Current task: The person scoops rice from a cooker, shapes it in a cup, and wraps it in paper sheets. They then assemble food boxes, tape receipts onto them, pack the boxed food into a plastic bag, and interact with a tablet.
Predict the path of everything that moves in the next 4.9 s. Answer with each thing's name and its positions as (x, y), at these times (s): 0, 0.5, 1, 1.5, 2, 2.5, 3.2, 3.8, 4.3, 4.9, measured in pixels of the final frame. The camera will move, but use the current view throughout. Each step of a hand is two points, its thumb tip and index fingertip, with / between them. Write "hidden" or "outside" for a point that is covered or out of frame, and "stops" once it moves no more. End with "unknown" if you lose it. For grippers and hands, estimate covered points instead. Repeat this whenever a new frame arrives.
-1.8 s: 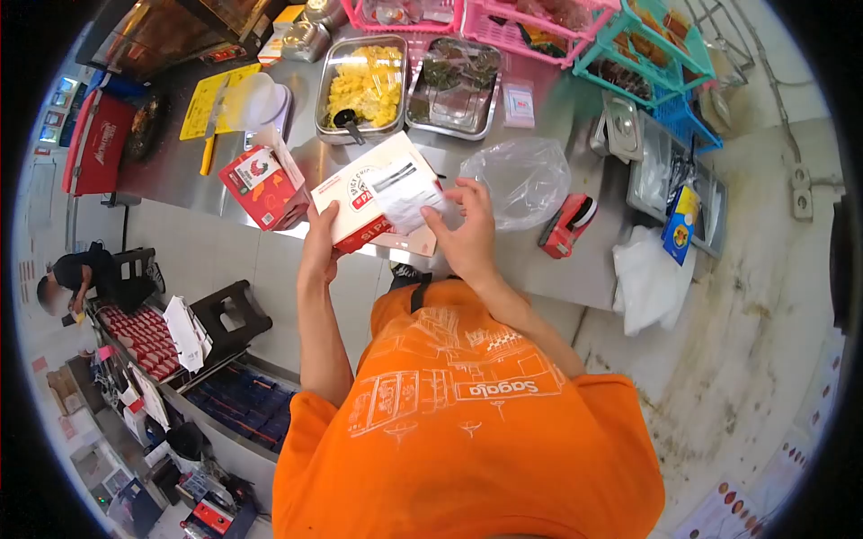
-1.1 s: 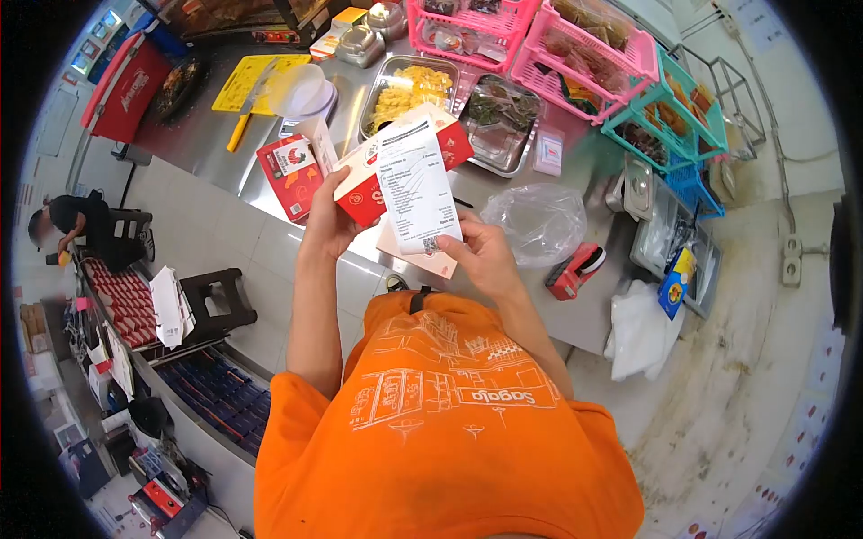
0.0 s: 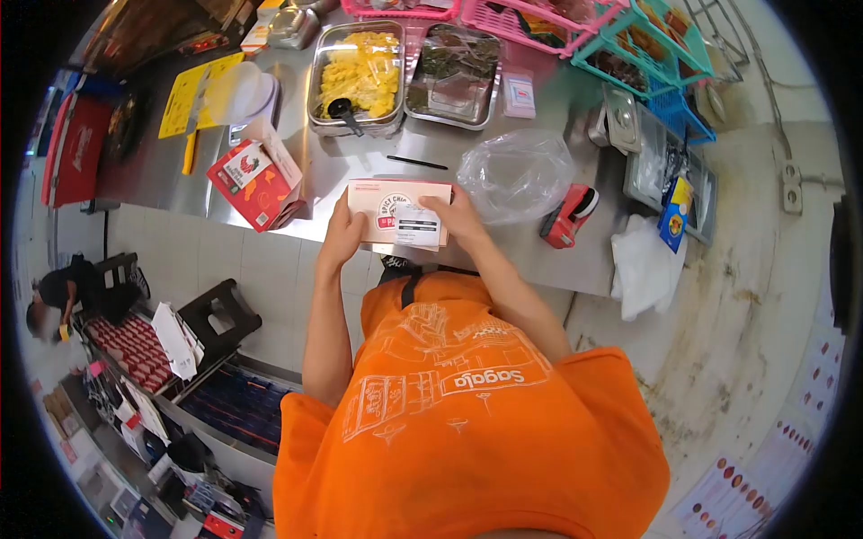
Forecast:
cream and red food box with taped receipt: (398, 213) (409, 226) (535, 182) stops
pale pink and red food box: (402, 245) (444, 221) (482, 201) (515, 184) stops
clear plastic bag: (515, 175) (515, 175) (515, 175) (515, 175) (515, 175) (515, 175) (515, 175) (515, 175) (515, 175) (489, 176)
clear disposable plastic gloves: (650, 164) (650, 164) (650, 164) (684, 184) (600, 178) (587, 159) (645, 166) (666, 174) (679, 149) (566, 74)
left hand: (360, 216)/(358, 186) (376, 230)/(377, 220) (520, 186)/(505, 186) (471, 169)/(452, 155) (612, 188)/(606, 177) (603, 179)/(580, 135) (668, 187)/(662, 171) (653, 176)/(649, 174) (679, 161)/(678, 164) (484, 153)/(470, 142)
right hand: (422, 198)/(435, 185) (429, 223)/(441, 205) (549, 167)/(549, 164) (681, 182)/(678, 185) (653, 180)/(651, 183) (655, 173)/(656, 176) (677, 179)/(673, 180) (713, 202)/(710, 200) (671, 186)/(682, 174) (584, 99)/(584, 89)

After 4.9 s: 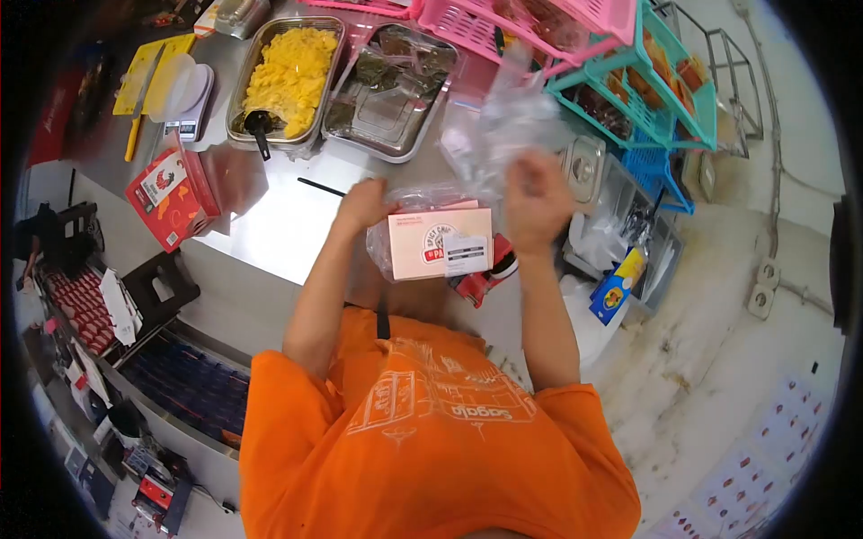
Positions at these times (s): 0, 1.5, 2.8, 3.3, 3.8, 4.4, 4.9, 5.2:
cream and red food box with taped receipt: (440, 243) (386, 247) (417, 251) (417, 251) (389, 233) (417, 239) (404, 258) (425, 271)
pale pink and red food box: (440, 206) hidden hidden hidden hidden (415, 234) (406, 243) (422, 246)
clear plastic bag: (405, 213) (392, 208) (406, 212) (406, 212) (418, 205) (442, 201) (431, 217) (449, 228)
clear disposable plastic gloves: (499, 128) hidden (449, 279) (437, 281) (403, 264) (396, 268) (385, 257) (395, 251)
left hand: (394, 196)/(384, 178) (356, 269)/(342, 251) (448, 306)/(453, 238) (453, 316)/(460, 249) (393, 238)/(383, 222) (416, 244)/(410, 230) (409, 251)/(395, 240) (422, 258)/(419, 266)
right hand: (507, 171)/(509, 160) (443, 235)/(439, 240) (482, 342)/(485, 277) (391, 255)/(401, 216) (468, 281)/(461, 253) (603, 200)/(604, 198) (622, 206)/(622, 208) (636, 216)/(634, 219)

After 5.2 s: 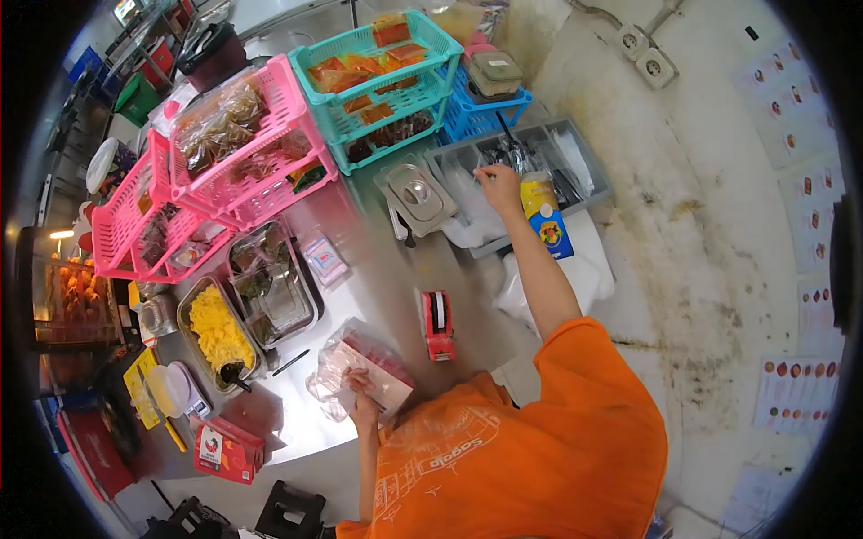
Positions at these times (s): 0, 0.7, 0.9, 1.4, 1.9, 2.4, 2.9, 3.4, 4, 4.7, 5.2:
cream and red food box with taped receipt: (367, 380) (361, 382) (357, 383) (345, 393) (355, 385) (358, 383) (358, 384) (358, 385) (342, 378) outside outside
clear plastic bag: (357, 341) (336, 351) (329, 356) (319, 370) (336, 365) (339, 362) (338, 362) (340, 363) (322, 378) outside outside
clear disposable plastic gloves: (333, 388) (362, 386) (356, 386) (361, 386) (334, 400) (338, 404) (340, 407) (332, 405) (355, 370) outside outside
left hand: (351, 378)/(363, 380) (372, 375)/(370, 371) (363, 376)/(366, 372) (352, 392)/(339, 384) (342, 385)/(345, 381) (346, 391)/(350, 387) (349, 391)/(352, 387) (333, 391)/(349, 392) (341, 370)/(350, 361) outside outside
right hand: (477, 171)/(482, 172) (380, 376)/(382, 372) (380, 370)/(381, 366) (357, 382)/(346, 383) (368, 404)/(358, 401) (362, 400)/(362, 398) (359, 391)/(363, 393) (363, 397)/(362, 395) (362, 370)/(346, 364) outside outside

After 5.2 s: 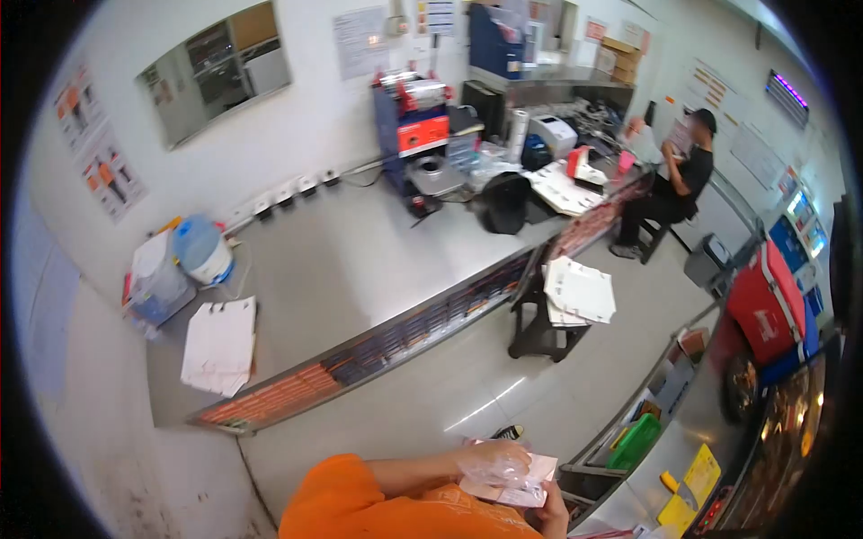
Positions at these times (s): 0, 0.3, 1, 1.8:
cream and red food box with taped receipt: (512, 478) (591, 416) (698, 247) (699, 208)
clear plastic bag: (611, 395) (660, 327) (704, 236) (694, 208)
clear disposable plastic gloves: (494, 464) (640, 368) (665, 226) (708, 203)
left hand: (512, 488)/(513, 479) (631, 379)/(639, 356) (671, 227)/(677, 231) (683, 194)/(680, 196)
right hand: (544, 483)/(532, 469) (618, 426)/(603, 420) (722, 246)/(717, 250) (710, 214)/(698, 213)

